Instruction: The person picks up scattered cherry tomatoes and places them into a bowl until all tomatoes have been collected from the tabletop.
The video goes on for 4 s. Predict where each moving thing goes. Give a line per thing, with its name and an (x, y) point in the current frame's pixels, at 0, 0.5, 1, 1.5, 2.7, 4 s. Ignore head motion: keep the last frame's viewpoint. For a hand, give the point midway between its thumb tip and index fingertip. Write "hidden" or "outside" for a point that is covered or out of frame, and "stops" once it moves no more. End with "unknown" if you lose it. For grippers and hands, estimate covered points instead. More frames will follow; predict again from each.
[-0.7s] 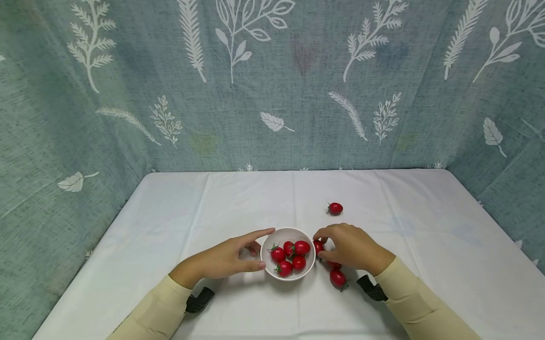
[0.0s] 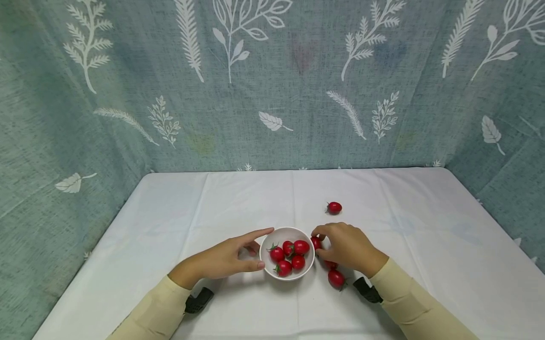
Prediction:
red cherry tomato: (316, 243) (317, 241) (318, 238) (319, 230) (288, 246) (285, 251)
right hand: (304, 247) (305, 243) (306, 240) (308, 233) (279, 247) (300, 227)

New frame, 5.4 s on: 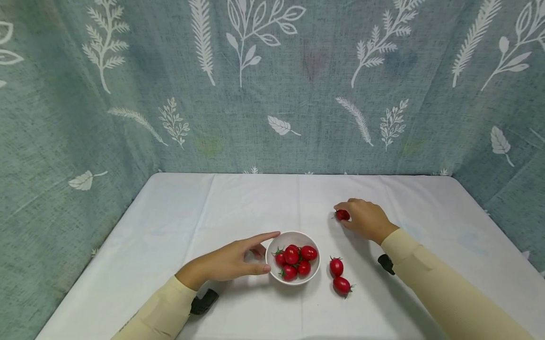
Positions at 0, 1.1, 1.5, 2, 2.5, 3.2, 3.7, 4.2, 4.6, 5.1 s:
red cherry tomato: (342, 214) (339, 221) (336, 228) (326, 241) (310, 252) (306, 259) stops
right hand: (328, 216) (326, 224) (324, 232) (312, 244) (297, 254) (295, 263) (298, 260) (316, 257) (323, 264) (325, 265)

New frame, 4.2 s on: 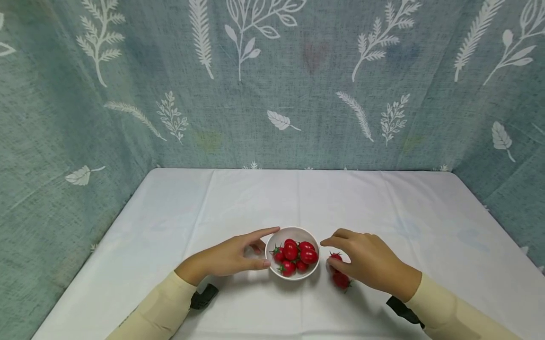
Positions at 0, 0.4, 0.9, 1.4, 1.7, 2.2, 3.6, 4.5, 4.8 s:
red cherry tomato: (336, 261) (336, 261) (336, 261) (334, 258) (333, 256) (332, 252) (322, 253) (303, 241) (300, 240)
right hand: (315, 254) (323, 260) (324, 261) (321, 260) (320, 259) (320, 255) (309, 256) (290, 243) (288, 242)

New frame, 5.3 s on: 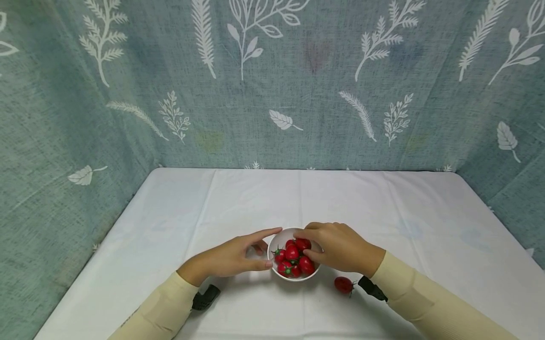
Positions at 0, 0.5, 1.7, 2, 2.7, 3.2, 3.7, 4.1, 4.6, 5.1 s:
red cherry tomato: (343, 284) (343, 284) (343, 284) (343, 284) (343, 284) (342, 277) (335, 260) (325, 254) (314, 250) (310, 250)
right hand: (289, 245) (291, 246) (327, 273) (328, 284) (330, 286) (328, 280) (322, 262) (313, 254) (302, 251) (299, 252)

